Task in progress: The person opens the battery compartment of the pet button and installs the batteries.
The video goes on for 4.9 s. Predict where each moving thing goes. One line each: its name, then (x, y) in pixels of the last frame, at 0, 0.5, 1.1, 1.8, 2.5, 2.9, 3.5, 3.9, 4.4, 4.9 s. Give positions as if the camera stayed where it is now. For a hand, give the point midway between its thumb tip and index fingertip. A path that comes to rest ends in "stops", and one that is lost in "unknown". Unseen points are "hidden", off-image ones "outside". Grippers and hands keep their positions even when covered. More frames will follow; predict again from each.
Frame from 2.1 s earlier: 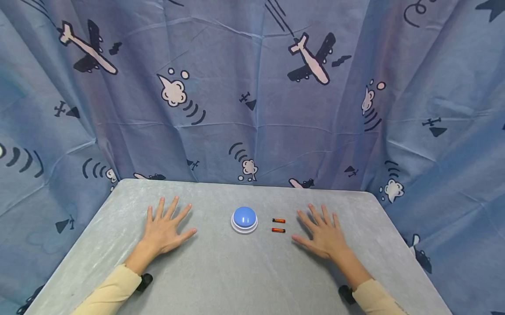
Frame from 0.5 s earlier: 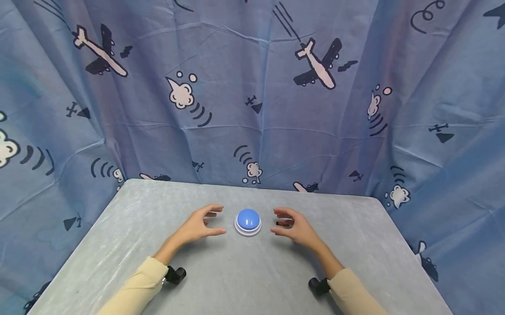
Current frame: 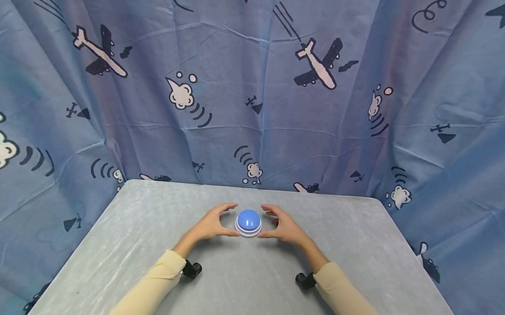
left hand: (247, 218) (251, 220) (253, 220) (255, 220) (254, 221) (258, 223) (259, 219) (260, 220) stops

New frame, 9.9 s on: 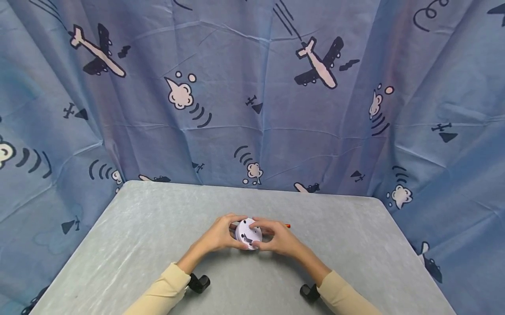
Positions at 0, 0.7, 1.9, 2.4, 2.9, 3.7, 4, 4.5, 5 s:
white battery cover: (252, 234) (252, 233) (278, 227) (292, 232) (296, 240) (289, 255) stops
right hand: (260, 235) (265, 234) (289, 228) (303, 234) (308, 242) (304, 253) (305, 248) (308, 236) (302, 226)

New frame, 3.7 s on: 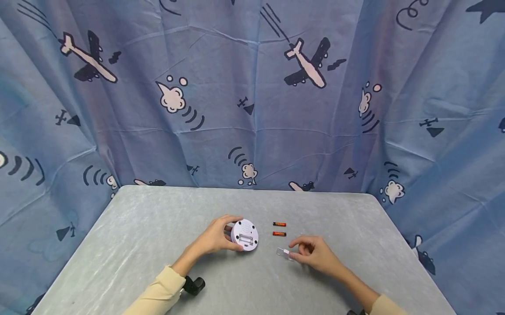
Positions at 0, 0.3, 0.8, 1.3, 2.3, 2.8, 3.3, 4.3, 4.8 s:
right hand: (298, 251) (299, 245) (303, 233) (297, 224) (289, 223) (289, 226) (291, 226) (290, 224) (285, 225)

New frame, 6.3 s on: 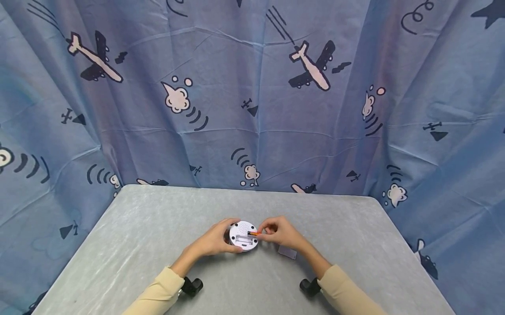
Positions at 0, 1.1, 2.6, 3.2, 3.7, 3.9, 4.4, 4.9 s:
orange and black battery: (255, 234) (247, 238) stops
right hand: (265, 236) (258, 238) (257, 229) (256, 231) (256, 231) (255, 232) (254, 231) (268, 224)

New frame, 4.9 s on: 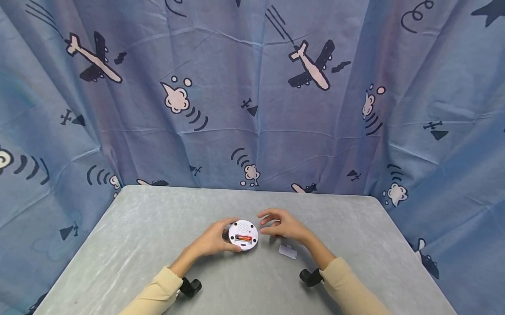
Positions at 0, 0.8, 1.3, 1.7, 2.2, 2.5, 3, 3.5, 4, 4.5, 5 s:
orange and black battery: hidden (282, 235) (282, 235) (282, 235) (282, 235) (282, 236) (283, 229) (278, 228) (271, 227) (261, 229) (250, 230)
right hand: (268, 224) (294, 223) (294, 230) (292, 233) (289, 235) (291, 237) (291, 231) (286, 229) (279, 228) (269, 230) (259, 231)

